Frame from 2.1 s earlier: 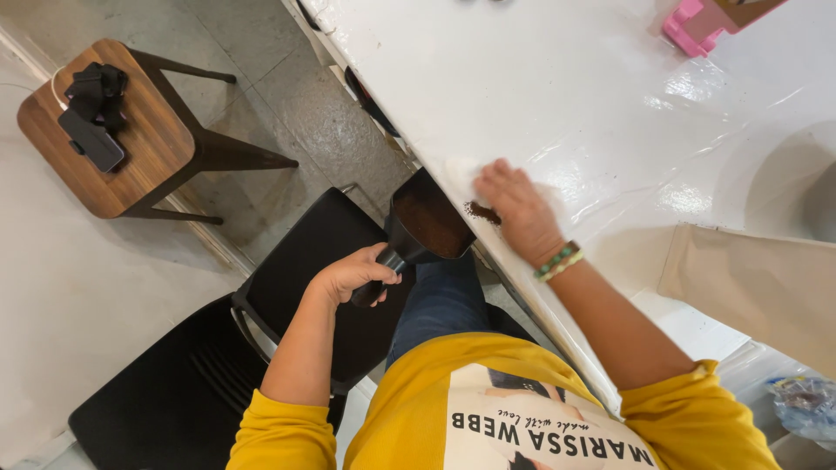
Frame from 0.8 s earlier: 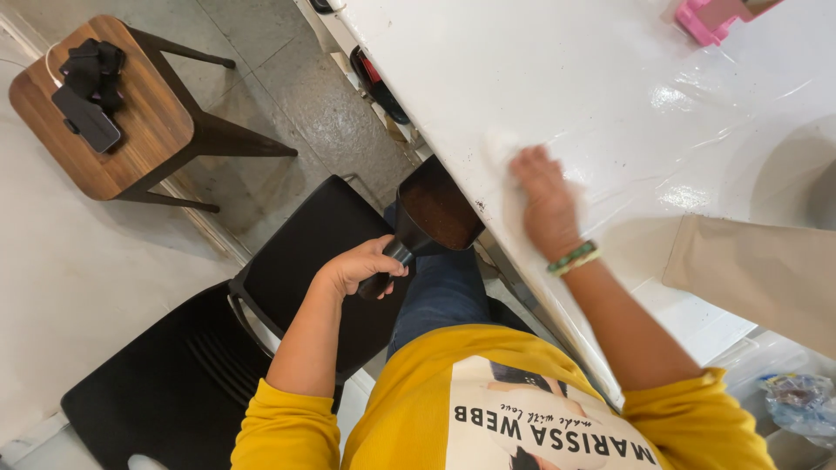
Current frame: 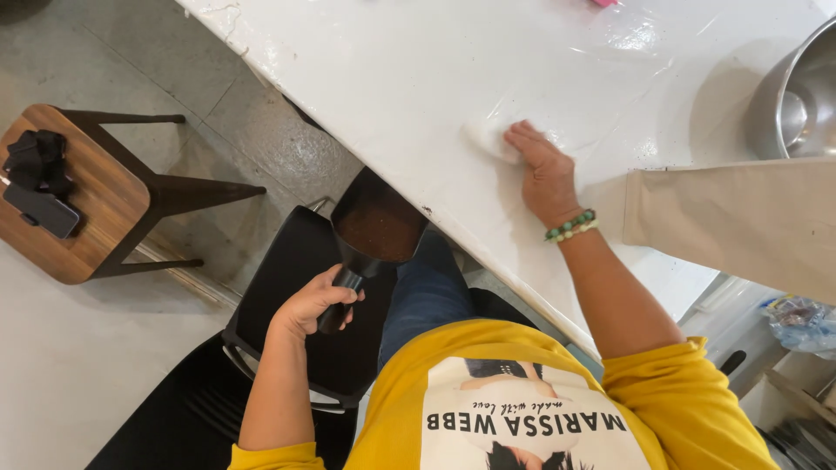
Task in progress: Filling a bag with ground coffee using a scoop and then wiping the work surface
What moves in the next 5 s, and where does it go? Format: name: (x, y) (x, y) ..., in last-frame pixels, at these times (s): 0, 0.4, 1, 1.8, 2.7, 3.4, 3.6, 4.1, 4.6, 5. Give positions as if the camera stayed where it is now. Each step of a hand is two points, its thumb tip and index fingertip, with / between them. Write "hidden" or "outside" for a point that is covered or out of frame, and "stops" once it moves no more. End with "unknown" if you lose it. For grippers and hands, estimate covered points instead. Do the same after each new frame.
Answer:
black plastic scoop: (375, 231) (357, 235) (305, 237) (401, 132) outside outside stops
white paper tissue: (499, 140) (590, 102) (529, 108) (595, 94) (632, 98) (622, 145) stops
pink phone stand: (604, 3) (604, 3) (604, 3) (604, 3) (604, 3) (604, 3) (604, 3) outside outside outside
left hand: (355, 300)/(360, 282) (339, 309)/(346, 292) (304, 328)/(306, 309) (333, 280)/(342, 238) (431, 107)/(440, 108) (455, 73)/(453, 41) (481, 16)/outside outside outside outside
right hand: (541, 151)/(514, 129) (582, 138)/(589, 89) (507, 159)/(518, 121) (526, 147)/(571, 107) (560, 141)/(602, 108) (561, 198)/(581, 180) (574, 238)/(588, 222) (621, 278)/(644, 267) (644, 285)/(667, 278) (656, 290)/(648, 281)

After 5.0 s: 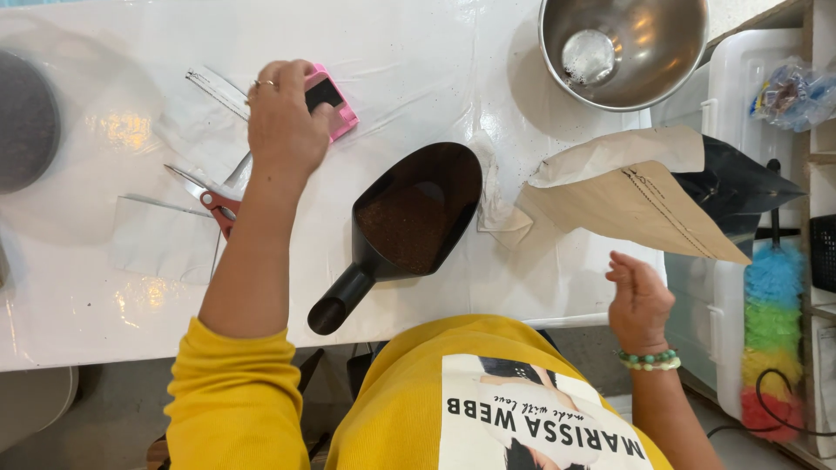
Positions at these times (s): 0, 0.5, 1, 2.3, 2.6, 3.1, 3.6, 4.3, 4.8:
white paper tissue: (496, 202) (495, 186) (508, 217) (533, 216) (496, 187) (487, 150) (528, 124) (563, 151) (563, 151)
large open coffee pouch: (649, 195) (649, 195) (649, 195) (668, 96) (560, 56) (443, 11) outside (370, 34) (370, 34)
stainless steel bowl: (623, 37) (623, 37) (623, 37) (623, 37) (623, 37) (623, 37) (623, 37) (626, 33) (586, 106)
left hand: (323, 110)/(309, 76) (387, 201)/(375, 155) (456, 240)/(459, 189) (632, 104)/(670, 99) (495, 53)/(519, 57) outside outside (391, 38)/outside (557, 176)/(489, 122)
right hand: (621, 266)/(611, 260) (495, 223)/(482, 193) (527, 247)/(517, 240) (544, 247)/(530, 233) (492, 234)/(483, 197) (501, 179)/(480, 164) (555, 151)/(536, 133) (630, 103)/(622, 105) (598, 183)/(596, 162)

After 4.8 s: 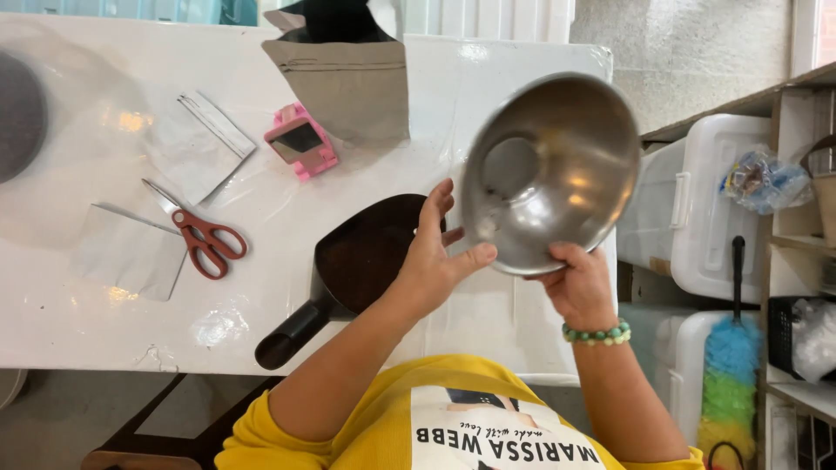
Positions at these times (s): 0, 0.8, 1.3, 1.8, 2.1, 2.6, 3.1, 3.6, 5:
white paper tissue: (523, 214) (523, 214) (523, 214) (523, 214) (523, 214) (491, 179) (519, 147) (503, 58) (468, 162)
stainless steel bowl: (550, 174) (409, 222) (470, 272) (497, 337) (473, 339) (461, 329) (523, 371) (545, 398) (629, 383)
left hand: (495, 249)/(446, 185) (369, 310)/(363, 282) (469, 365)/(452, 338) (508, 418)/(471, 377) (484, 417)/(447, 378) (487, 404)/(472, 388) (562, 427)/(542, 420) (597, 427)/(614, 458) (686, 362)/(673, 380)
right hand: (556, 246)/(557, 226) (531, 252)/(536, 223) (631, 286)/(626, 257) (660, 272)/(647, 247) (602, 259)/(600, 230) (503, 236)/(492, 195) (552, 143)/(539, 133) (524, 48)/(506, 47) (444, 119)/(428, 101)

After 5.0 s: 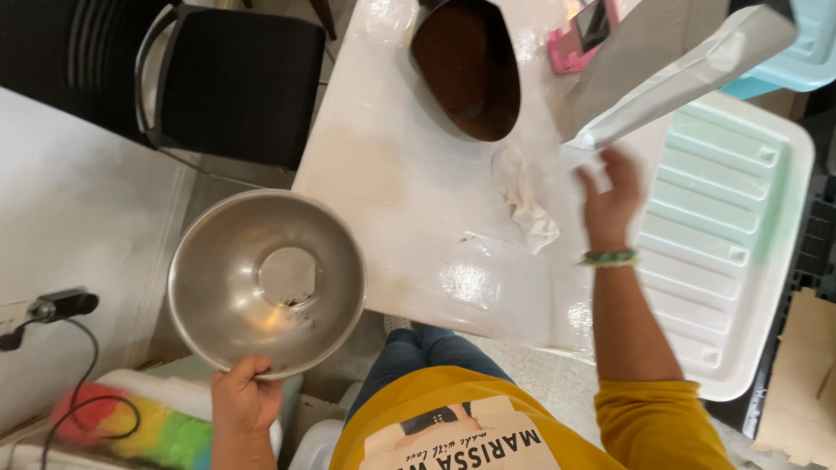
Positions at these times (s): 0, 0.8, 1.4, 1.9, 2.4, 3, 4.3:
white paper tissue: (522, 198) (522, 198) (522, 198) (522, 198) (458, 204) (407, 221) (408, 226)
large open coffee pouch: (673, 68) (687, 61) (682, 58) (625, 95) stops
stainless steel bowl: (268, 283) (255, 330) (317, 371) (336, 381) (358, 373) (363, 372) (399, 375)
left hand: (268, 360)/(253, 341) (275, 403)/(247, 386) (350, 444)/(314, 425) (366, 445)/(349, 440) (386, 430)/(368, 427) (387, 427)/(370, 418) (429, 433)/(409, 424)
right hand: (581, 167)/(605, 150) (767, 47)/(763, 64) (733, 61)/(748, 88) (561, 210)/(568, 177) (487, 211)/(468, 206) (402, 222)/(389, 221) (444, 231)/(419, 238)

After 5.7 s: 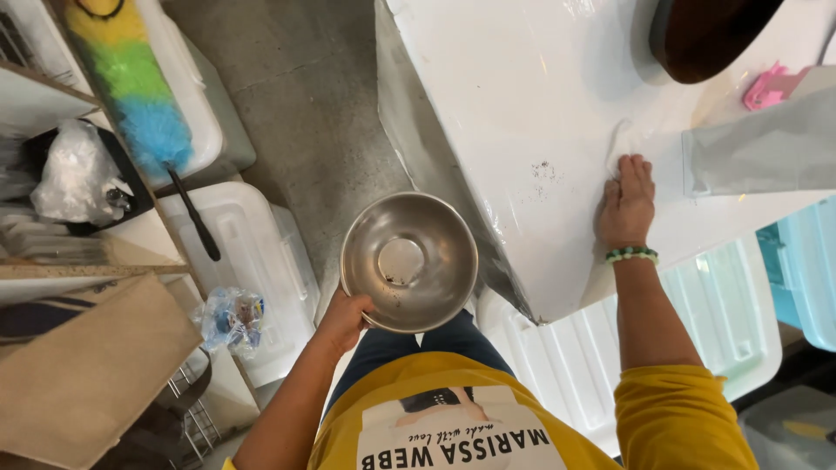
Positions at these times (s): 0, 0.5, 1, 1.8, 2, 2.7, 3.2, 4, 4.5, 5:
white paper tissue: (624, 148) (533, 207) (634, 181) (514, 201) (551, 156) (652, 176) (491, 246) (470, 246) (545, 192) (577, 217)
stainless steel bowl: (409, 261) (431, 299) (442, 296) (436, 279) (435, 279) (425, 279) (414, 274) (409, 272) (410, 270) (405, 261)
left hand: (374, 303)/(369, 283) (405, 349)/(393, 326) (417, 350)/(410, 331) (418, 336)/(403, 314) (417, 335)/(401, 314) (410, 333)/(394, 311) (400, 330)/(384, 307) (401, 319)/(386, 304) (396, 320)/(389, 297) (385, 316)/(379, 285)
right hand: (611, 179)/(622, 153) (539, 219)/(524, 212) (640, 203)/(638, 184) (543, 224)/(525, 208) (552, 196)/(538, 176) (633, 209)/(633, 187) (535, 272)/(520, 260) (505, 265)/(485, 256) (547, 232)/(547, 199) (647, 238)/(697, 189)

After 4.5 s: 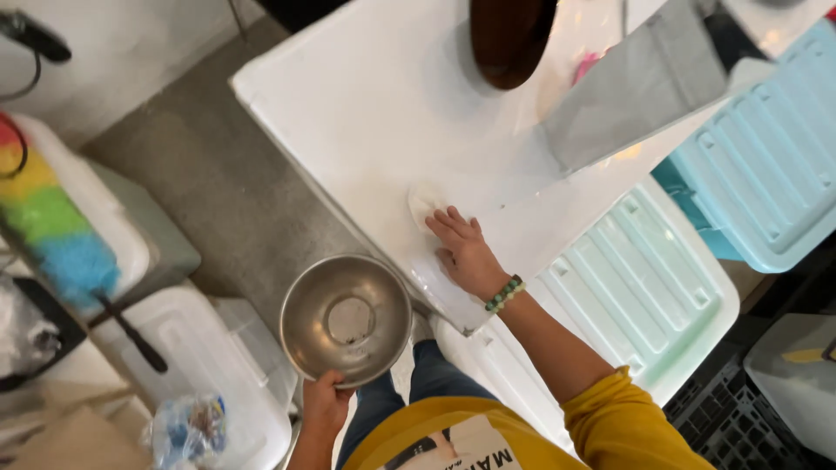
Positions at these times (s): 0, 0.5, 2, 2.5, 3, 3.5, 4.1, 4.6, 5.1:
white paper tissue: (428, 213) (443, 227) (443, 227) (443, 227) (433, 216) (608, 131) (409, 233) (437, 236) (561, 162)
large open coffee pouch: (643, 86) (643, 86) (497, 134) (500, 106) stops
stainless steel bowl: (346, 321) (336, 314) (323, 314) (328, 315) (330, 314) (332, 330) (342, 316) (338, 316) hidden
left hand: (343, 375)/(332, 353) (328, 374)/(317, 345) (321, 375)/(312, 356) (324, 375)/(315, 353) (327, 377)/(319, 357) (331, 386)/(324, 371) (341, 374)/(334, 361) (335, 370)/(326, 363) unknown
right hand: (442, 248)/(428, 219) (469, 228)/(479, 176) (563, 87)/(557, 112) (531, 182)/(543, 166) (463, 237)/(450, 232) (621, 157)/(616, 135) (438, 264)/(420, 242) (460, 243)/(448, 237) (559, 184)/(557, 171)

